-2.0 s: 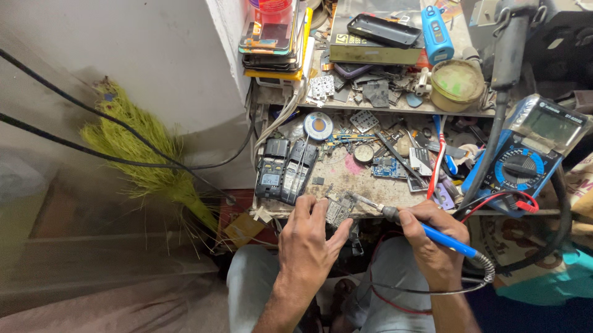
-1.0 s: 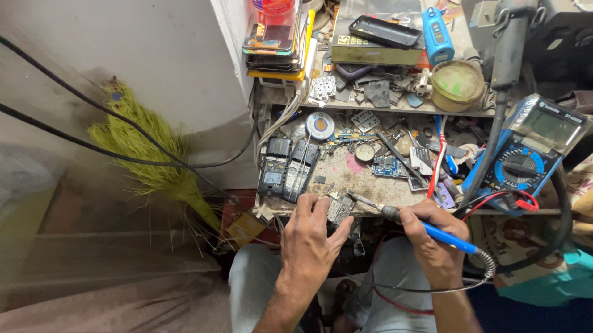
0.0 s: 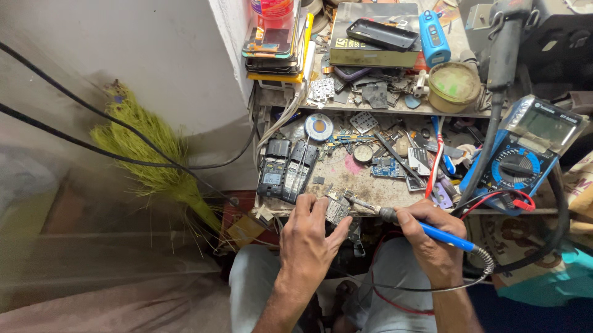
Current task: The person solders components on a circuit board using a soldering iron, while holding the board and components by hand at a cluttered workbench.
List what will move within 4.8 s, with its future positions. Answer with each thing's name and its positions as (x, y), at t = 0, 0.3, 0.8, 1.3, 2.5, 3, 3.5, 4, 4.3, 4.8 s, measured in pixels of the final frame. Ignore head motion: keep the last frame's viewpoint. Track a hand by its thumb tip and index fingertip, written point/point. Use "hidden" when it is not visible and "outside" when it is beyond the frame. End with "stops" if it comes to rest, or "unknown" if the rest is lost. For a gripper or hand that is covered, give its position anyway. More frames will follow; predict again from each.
blue soldering iron: (425, 228) (427, 228) (427, 228) (428, 228) (426, 226) (427, 227) (427, 228) (426, 228) (425, 228) (443, 226)
right hand: (402, 214)/(399, 213) (402, 213)/(402, 215) (403, 213)/(401, 214) (404, 212)/(401, 213) (402, 211)/(400, 214) (403, 212)/(401, 216) (403, 214)/(401, 215) (403, 213)/(399, 215) (402, 214)/(399, 214) (425, 209)/(418, 198)

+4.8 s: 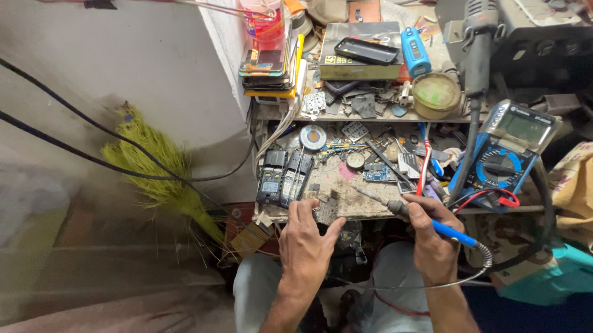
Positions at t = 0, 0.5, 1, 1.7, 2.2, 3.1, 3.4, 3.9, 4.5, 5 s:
blue soldering iron: (432, 225) (428, 227) (422, 244) (407, 243) (409, 241) stops
small phone circuit board: (327, 210) (348, 220) stops
left hand: (341, 221)/(313, 202) (346, 222)/(337, 229) stops
right hand: (414, 210)/(408, 199) (407, 214)/(409, 195) (400, 227)/(400, 224) (386, 226)/(386, 221) (388, 225)/(388, 220) stops

